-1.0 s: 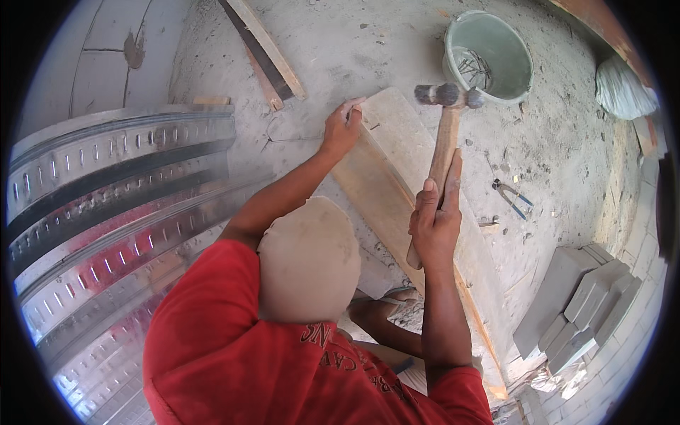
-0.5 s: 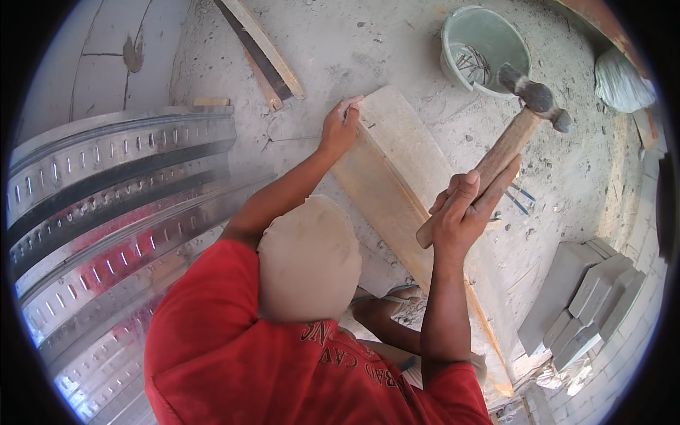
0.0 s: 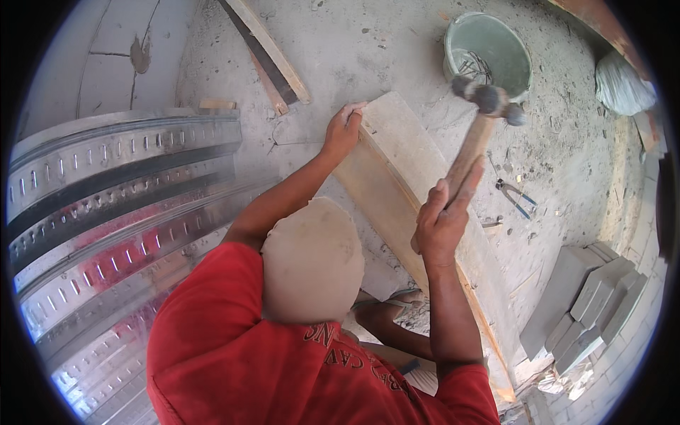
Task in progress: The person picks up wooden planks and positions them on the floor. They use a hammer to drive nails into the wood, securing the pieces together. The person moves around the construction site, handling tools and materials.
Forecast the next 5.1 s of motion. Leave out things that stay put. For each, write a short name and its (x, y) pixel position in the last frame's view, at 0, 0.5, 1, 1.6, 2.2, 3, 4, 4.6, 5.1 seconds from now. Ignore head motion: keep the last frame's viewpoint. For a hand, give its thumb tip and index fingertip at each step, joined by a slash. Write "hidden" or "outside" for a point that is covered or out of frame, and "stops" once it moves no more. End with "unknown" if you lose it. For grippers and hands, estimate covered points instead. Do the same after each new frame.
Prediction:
hammer with wooden handle: (471, 151) (417, 159) (443, 145) (492, 197) (495, 195) (488, 191) (495, 216) outside outside
left hand: (358, 111)/(363, 105) (351, 114)/(357, 109) (352, 113)/(360, 109) (474, 45)/(476, 43) (457, 77)/(454, 74) (448, 75)/(447, 69) (416, 307)/(414, 304) (347, 423)/(340, 423) outside
right hand: (439, 181)/(473, 156) (420, 186)/(429, 147) (424, 187)/(437, 152) (486, 220)/(494, 214) (490, 217)/(491, 214) (485, 208)/(485, 210) (484, 231)/(483, 228) outside outside

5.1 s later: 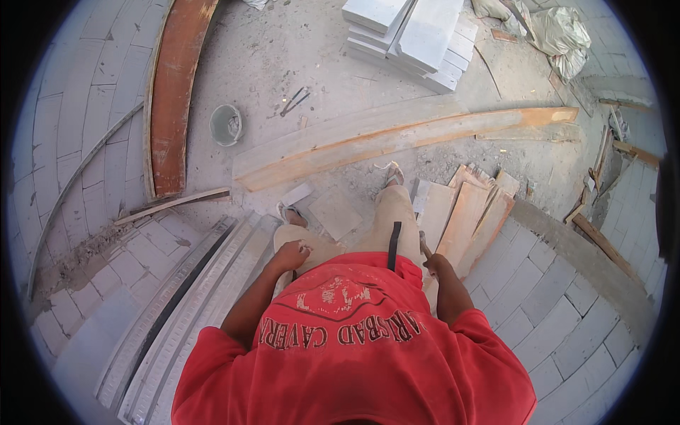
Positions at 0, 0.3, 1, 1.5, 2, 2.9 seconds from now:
hammer with wooden handle: (427, 253) (462, 214) (500, 205) (392, 93) (374, 96) (374, 96)
small bunch of nails: hidden hidden (409, 206) (374, 156) hidden hidden
left hand: (305, 246)/(306, 246) (383, 257)/(371, 261) (418, 202)/(412, 211) (380, 154)/(375, 155) (333, 150)/(324, 155) (331, 147)/(336, 161)
right hand: (422, 261)/(428, 266) (452, 222)/(455, 226) (493, 214)/(500, 215) (401, 102)/(402, 95) (368, 112)/(371, 103) (364, 108)/(376, 105)

